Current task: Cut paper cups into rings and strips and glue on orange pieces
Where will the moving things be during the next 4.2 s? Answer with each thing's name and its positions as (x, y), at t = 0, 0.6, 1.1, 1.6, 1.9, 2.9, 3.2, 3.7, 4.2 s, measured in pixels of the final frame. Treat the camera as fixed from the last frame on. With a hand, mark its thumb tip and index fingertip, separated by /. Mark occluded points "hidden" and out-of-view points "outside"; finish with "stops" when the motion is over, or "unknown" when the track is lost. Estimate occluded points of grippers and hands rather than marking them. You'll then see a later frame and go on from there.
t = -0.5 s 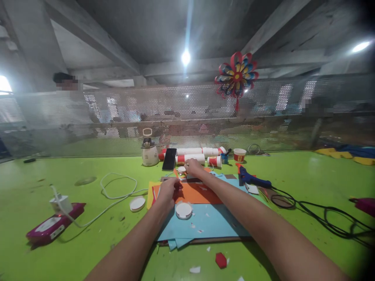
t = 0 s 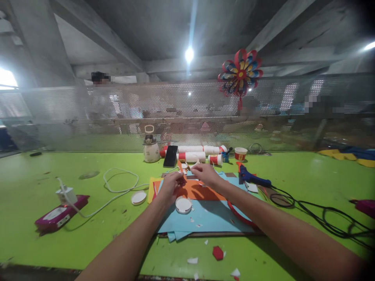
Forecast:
orange paper strip with white tab: (181, 169) (193, 174) (197, 177) (197, 183) (198, 182) (200, 181) stops
left hand: (184, 170)/(185, 175) (196, 177)/(192, 180) (200, 181)/(196, 184) (203, 180)/(197, 184) (203, 180)/(198, 184) (203, 181)/(198, 185) (203, 181)/(199, 186) (204, 183)/(199, 185) (203, 182)/(200, 182)
right hand: (189, 171)/(189, 170) (195, 180)/(193, 182) (196, 186)/(195, 190) (194, 188)/(194, 192) (195, 188)/(193, 189) unknown

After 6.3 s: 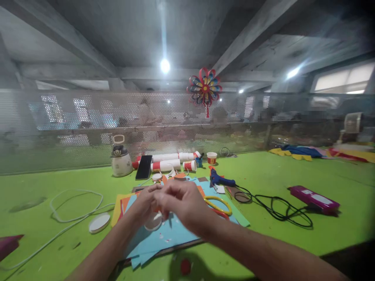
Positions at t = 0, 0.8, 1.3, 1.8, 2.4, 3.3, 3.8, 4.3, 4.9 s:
orange paper strip with white tab: hidden (169, 188) (169, 188) (171, 191) (168, 190) (184, 236) (183, 228) stops
right hand: (157, 196)/(163, 208) (169, 194)/(168, 196) (168, 196)/(169, 199) (172, 190)/(173, 195) (176, 186)/(177, 190) (206, 169)/(205, 170) (199, 177)/(201, 180) (197, 181)/(200, 185) (197, 184)/(197, 181)

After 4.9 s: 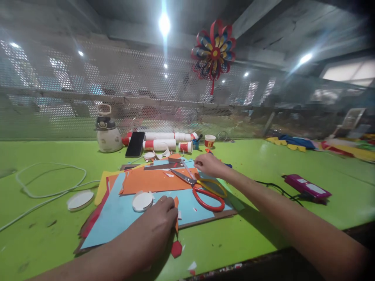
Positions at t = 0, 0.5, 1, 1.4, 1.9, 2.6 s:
right hand: (193, 166)/(192, 162) (201, 148)/(201, 145) (209, 144)/(209, 142) (213, 145)/(214, 143) (218, 148)/(219, 146) (207, 153)/(207, 153)

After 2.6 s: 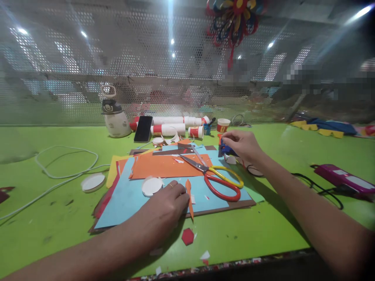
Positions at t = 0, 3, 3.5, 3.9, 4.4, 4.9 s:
blue and black marker pen: (212, 122) (212, 121) (220, 113) (223, 111) (219, 133) (206, 165)
left hand: (181, 210)/(185, 215) (185, 205)/(190, 210) (185, 205)/(191, 212) (186, 205)/(190, 214) (185, 208)/(191, 212) (185, 210)/(194, 209)
right hand: (221, 139)/(221, 139) (207, 119)/(209, 119) (222, 106)/(223, 107) (228, 103)/(227, 103) (226, 117)/(225, 128) (203, 157)/(207, 164)

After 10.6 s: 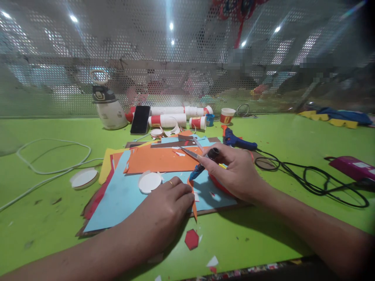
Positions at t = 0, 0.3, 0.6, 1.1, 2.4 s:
blue and black marker pen: (204, 163) (204, 163) (203, 163) (202, 163) (224, 144)
right hand: (200, 159)/(205, 166) (199, 158)/(205, 166) (198, 159)/(206, 166) (198, 157)/(204, 164) (220, 135)/(227, 151)

